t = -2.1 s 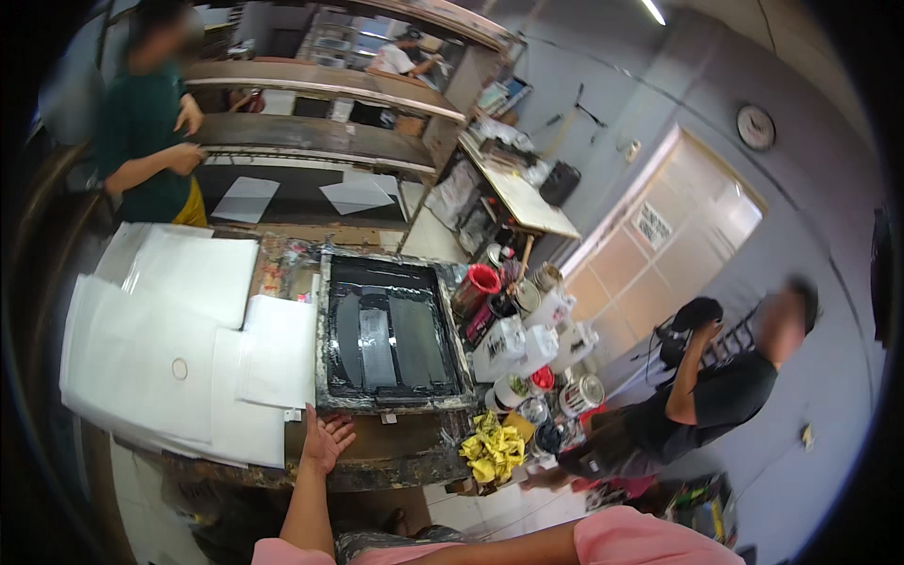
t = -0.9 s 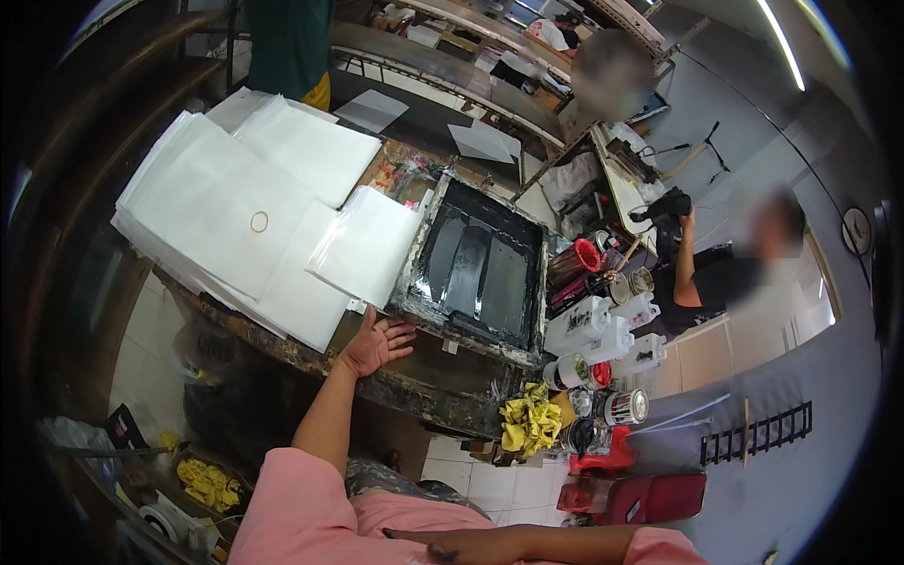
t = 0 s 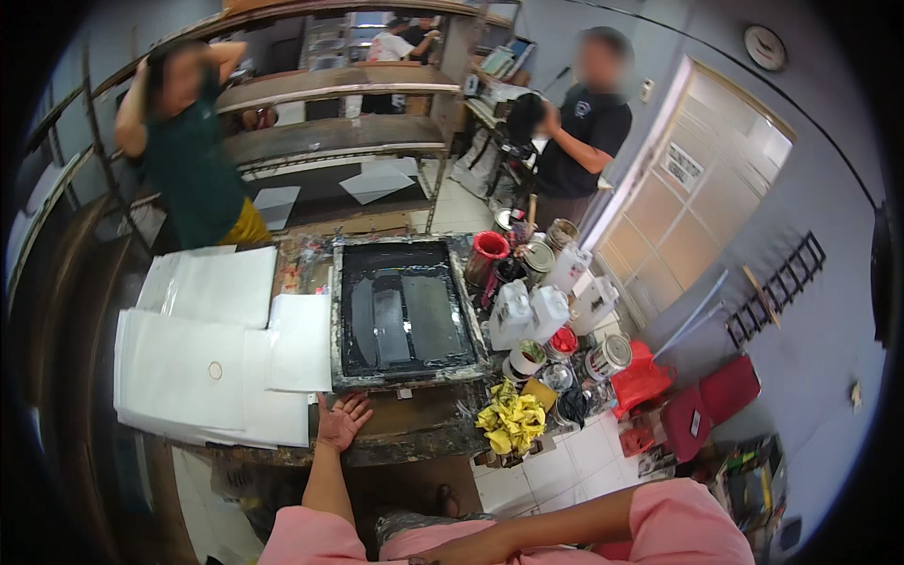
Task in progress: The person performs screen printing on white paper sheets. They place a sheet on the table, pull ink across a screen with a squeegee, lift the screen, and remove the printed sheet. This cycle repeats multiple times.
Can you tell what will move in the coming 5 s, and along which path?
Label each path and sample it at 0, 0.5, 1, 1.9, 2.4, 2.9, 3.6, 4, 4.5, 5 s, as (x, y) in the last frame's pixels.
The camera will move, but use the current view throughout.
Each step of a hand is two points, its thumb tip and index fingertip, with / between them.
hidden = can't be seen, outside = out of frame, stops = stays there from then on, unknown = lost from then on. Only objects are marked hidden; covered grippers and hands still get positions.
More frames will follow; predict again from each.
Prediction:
right hand: outside/(394, 560) outside/(421, 562) (420, 560)/(410, 562) (403, 552)/(402, 547) (414, 514)/(418, 505) (440, 490)/(450, 486) (405, 490)/(408, 484) (465, 510)/(467, 508) (492, 498)/(497, 495) (450, 503)/(455, 499)

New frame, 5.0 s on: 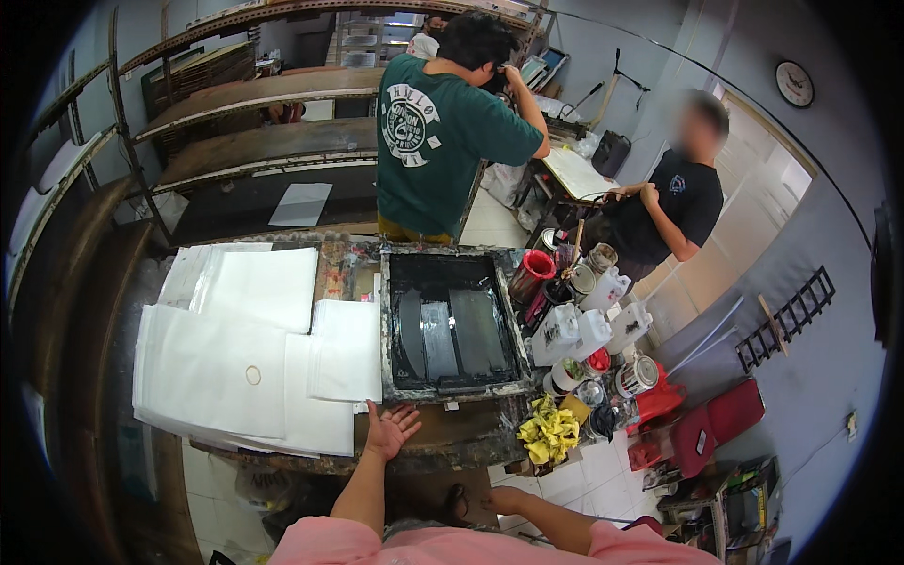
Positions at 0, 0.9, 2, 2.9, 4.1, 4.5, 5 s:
right hand: (481, 508)/(484, 504) (480, 510)/(482, 505) (503, 503)/(505, 503) (512, 519)/(515, 519) (527, 505)/(530, 507) (542, 497)/(546, 498) (525, 510)/(529, 511)

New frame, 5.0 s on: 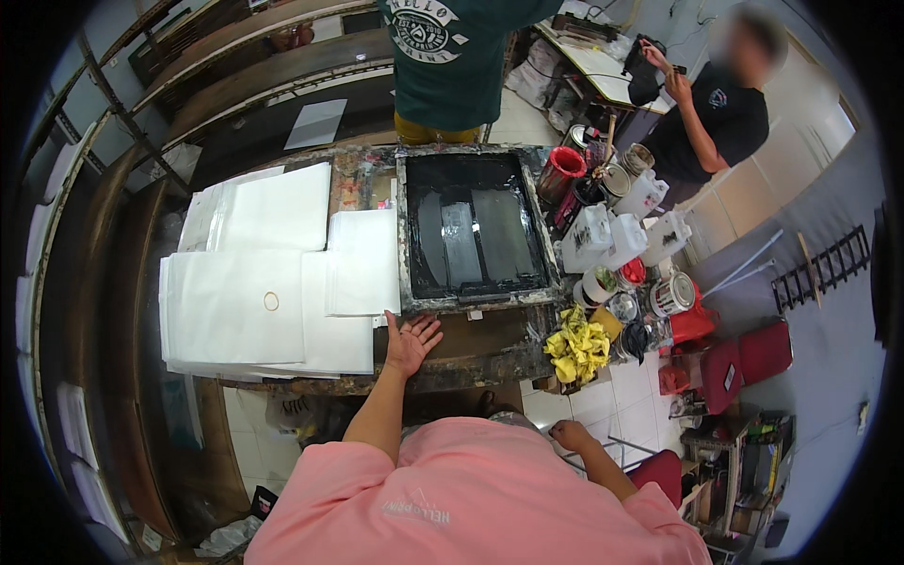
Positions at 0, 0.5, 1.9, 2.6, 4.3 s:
ink-stained screen printing frame: (475, 229) (475, 229) (478, 185) (466, 171) (480, 158)
left hand: (383, 311)/(425, 315) (386, 308)/(429, 312) (395, 281)/(397, 260) (284, 313)/(284, 309) outside
right hand: (550, 431)/(554, 431) (524, 409)/(528, 403) (483, 188)/(495, 180) (483, 173)/(496, 162) (478, 160)/(488, 156)

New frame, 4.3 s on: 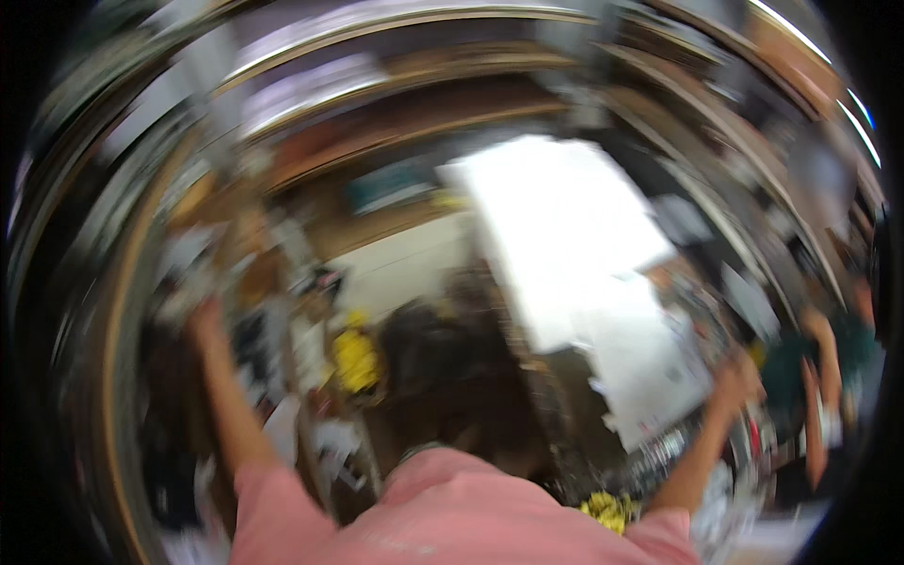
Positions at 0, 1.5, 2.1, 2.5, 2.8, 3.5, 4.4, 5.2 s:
white printed sheet: (643, 356) (643, 356) (643, 356) (643, 356) (643, 356) (631, 355) (612, 313) (585, 230)
white printed sheet: hidden hidden hidden hidden hidden hidden (674, 362) (649, 351)
left hand: (219, 302)/(212, 296) (536, 361)/(537, 353) (698, 527)/(739, 518) unknown
right hand: (733, 359)/(738, 365) (726, 348)/(730, 362) (728, 345)/(732, 361) (726, 342)/(730, 357) (725, 339)/(730, 356) (730, 344)/(736, 361) stops

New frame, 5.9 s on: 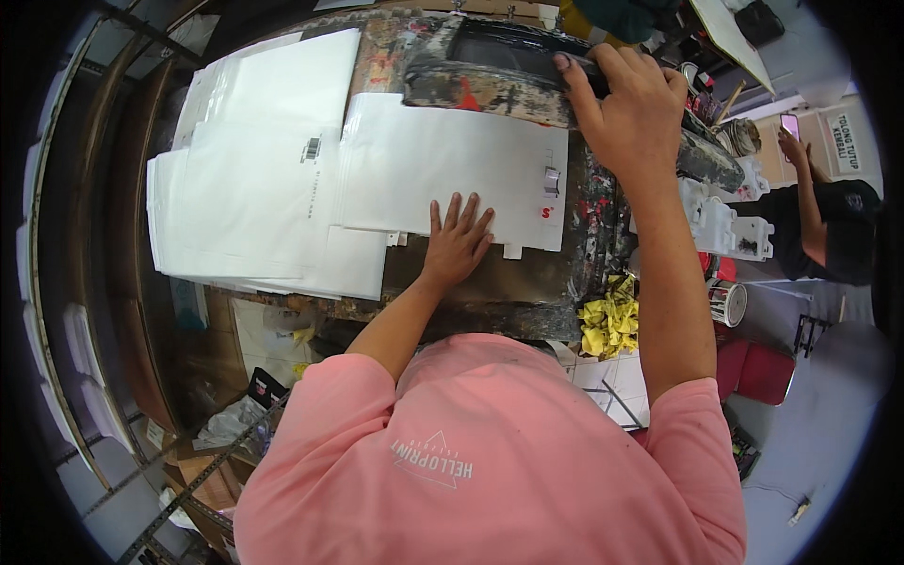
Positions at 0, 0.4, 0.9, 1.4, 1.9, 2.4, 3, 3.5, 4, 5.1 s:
ink-stained screen printing frame: (544, 78) (567, 83) (546, 129) (536, 134) (536, 134) (536, 134) (536, 134) (536, 134) (536, 134) (572, 77)
small black squeegee: hidden hidden (543, 189) (529, 89) (525, 89) (525, 217) (516, 215) (525, 89) (532, 206) hidden
white printed sheet: (452, 172) (452, 168) (385, 158) stops
left hand: (491, 237)/(491, 208) (476, 232)/(468, 199) (403, 202)/(456, 211) (413, 228)/(440, 244) (413, 232)/(438, 253) (419, 221)/(453, 233) (420, 224)/(445, 241) (421, 223)/(436, 248) (420, 206)/(451, 220) (416, 303)/(419, 305)
right hand: (559, 66)/(599, 72) (558, 70)/(596, 75) (552, 196)/(548, 164) (536, 100)/(527, 79) (528, 104)/(517, 92) (530, 230)/(518, 211) (515, 235)/(509, 211) (525, 118)/(516, 105) (543, 219)/(534, 194) (570, 53)/(594, 69)

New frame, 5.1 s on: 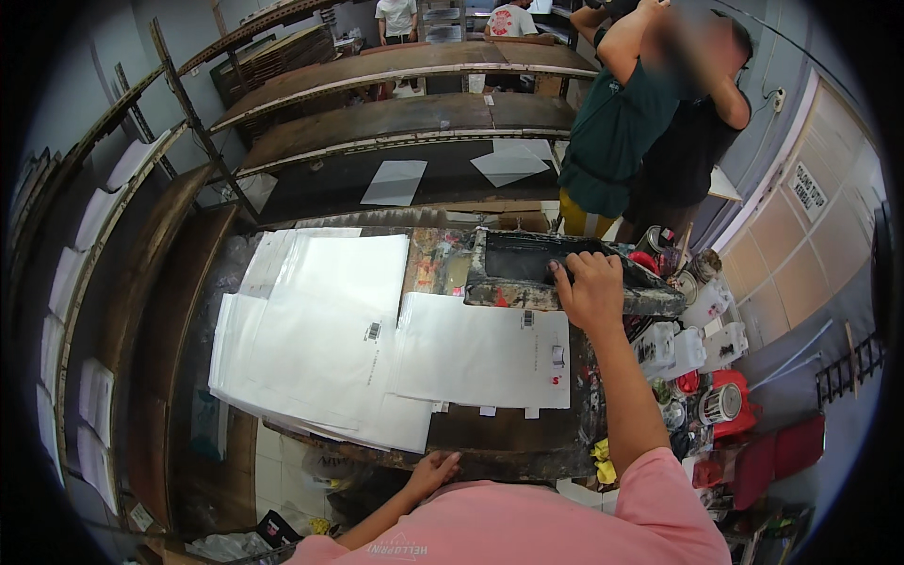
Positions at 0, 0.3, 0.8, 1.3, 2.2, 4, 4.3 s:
ink-stained screen printing frame: (562, 275) (567, 271) (569, 277) (570, 274) (545, 270) (566, 274) (562, 272)
left hand: (456, 455)/(457, 459) (435, 470)/(433, 474) (405, 482)/(398, 485) (397, 489)/(390, 494) (663, 331)/(653, 273) (471, 460)/(461, 468) (465, 454)/(456, 461)
right hand: (555, 267)/(571, 272) (559, 264)/(573, 270) (550, 272)/(567, 276) (556, 269)/(572, 275) (577, 271)/(580, 266) (559, 267)/(573, 271) (559, 266)/(572, 266)

